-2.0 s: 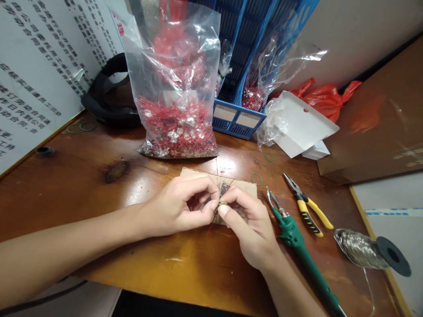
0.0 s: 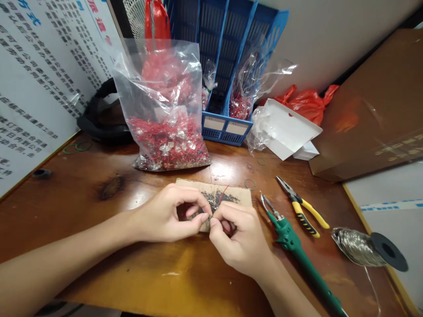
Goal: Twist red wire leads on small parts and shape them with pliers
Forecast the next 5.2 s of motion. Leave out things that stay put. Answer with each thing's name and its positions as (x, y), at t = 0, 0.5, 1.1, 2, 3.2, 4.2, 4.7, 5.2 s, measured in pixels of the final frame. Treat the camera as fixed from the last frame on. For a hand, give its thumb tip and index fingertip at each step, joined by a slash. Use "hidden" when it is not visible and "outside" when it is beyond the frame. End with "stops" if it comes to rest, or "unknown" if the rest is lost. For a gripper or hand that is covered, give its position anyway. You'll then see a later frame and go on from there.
small metal part with red wire lead: (210, 219) (214, 216) (216, 209) (215, 209) (217, 204) (220, 203) stops
left hand: (204, 217)/(207, 220) (205, 211)/(199, 215) (207, 213)/(208, 215) (212, 208)/(209, 213) (218, 198)/(216, 207) (221, 203)/(216, 206) stops
right hand: (215, 222)/(224, 237) (216, 216)/(223, 234) (218, 209)/(218, 227) (219, 211)/(221, 227) (220, 212)/(214, 210) (221, 209)/(218, 224) (224, 210)/(224, 233) (224, 209)/(225, 233)

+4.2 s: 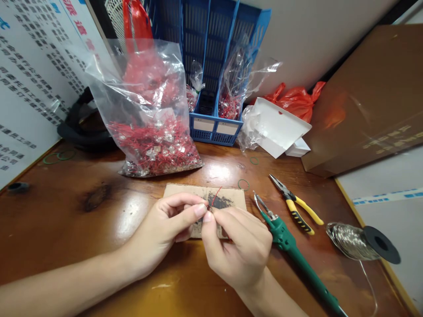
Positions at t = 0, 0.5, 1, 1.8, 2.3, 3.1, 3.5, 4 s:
left hand: (209, 208)/(206, 211) (209, 208)/(208, 209) (210, 209)/(207, 210) (210, 207)/(206, 209) (209, 208)/(205, 211) (206, 207)/(201, 213) (206, 208)/(201, 214) (201, 210)/(198, 218)
right hand: (210, 214)/(207, 230) (212, 215)/(213, 240) (213, 214)/(214, 240) (212, 214)/(209, 237) (213, 214)/(215, 237) (211, 216)/(211, 236) (211, 216)/(213, 239) (209, 217)/(208, 238)

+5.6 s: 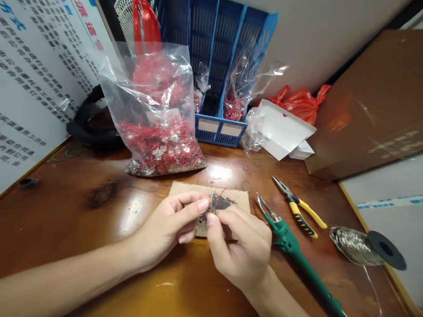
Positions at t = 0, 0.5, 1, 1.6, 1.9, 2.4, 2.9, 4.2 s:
left hand: (212, 200)/(204, 216) (216, 204)/(211, 213) (217, 207)/(214, 212) stops
right hand: (215, 217)/(214, 236) (218, 215)/(220, 240) stops

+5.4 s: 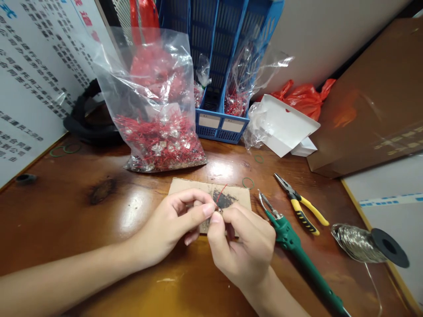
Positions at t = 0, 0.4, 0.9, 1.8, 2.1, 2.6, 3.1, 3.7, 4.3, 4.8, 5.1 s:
small metal part with red wire lead: (219, 210) (213, 215) (211, 220) (218, 225) stops
left hand: (216, 205)/(210, 215) (208, 211)/(204, 218) (203, 221)/(201, 227) (205, 224)/(207, 229) (205, 225)/(208, 231) (205, 226)/(206, 231) (207, 225)/(208, 231) (206, 226)/(207, 231) (207, 226)/(207, 231) stops
right hand: (219, 215)/(222, 238) (213, 220)/(216, 244) (212, 223)/(214, 244) (217, 230)/(231, 255) (218, 229)/(230, 254) (214, 227)/(230, 252) (216, 227)/(231, 251) (213, 228)/(230, 252) (214, 227)/(225, 250) (213, 229)/(224, 253) (214, 227)/(223, 253)

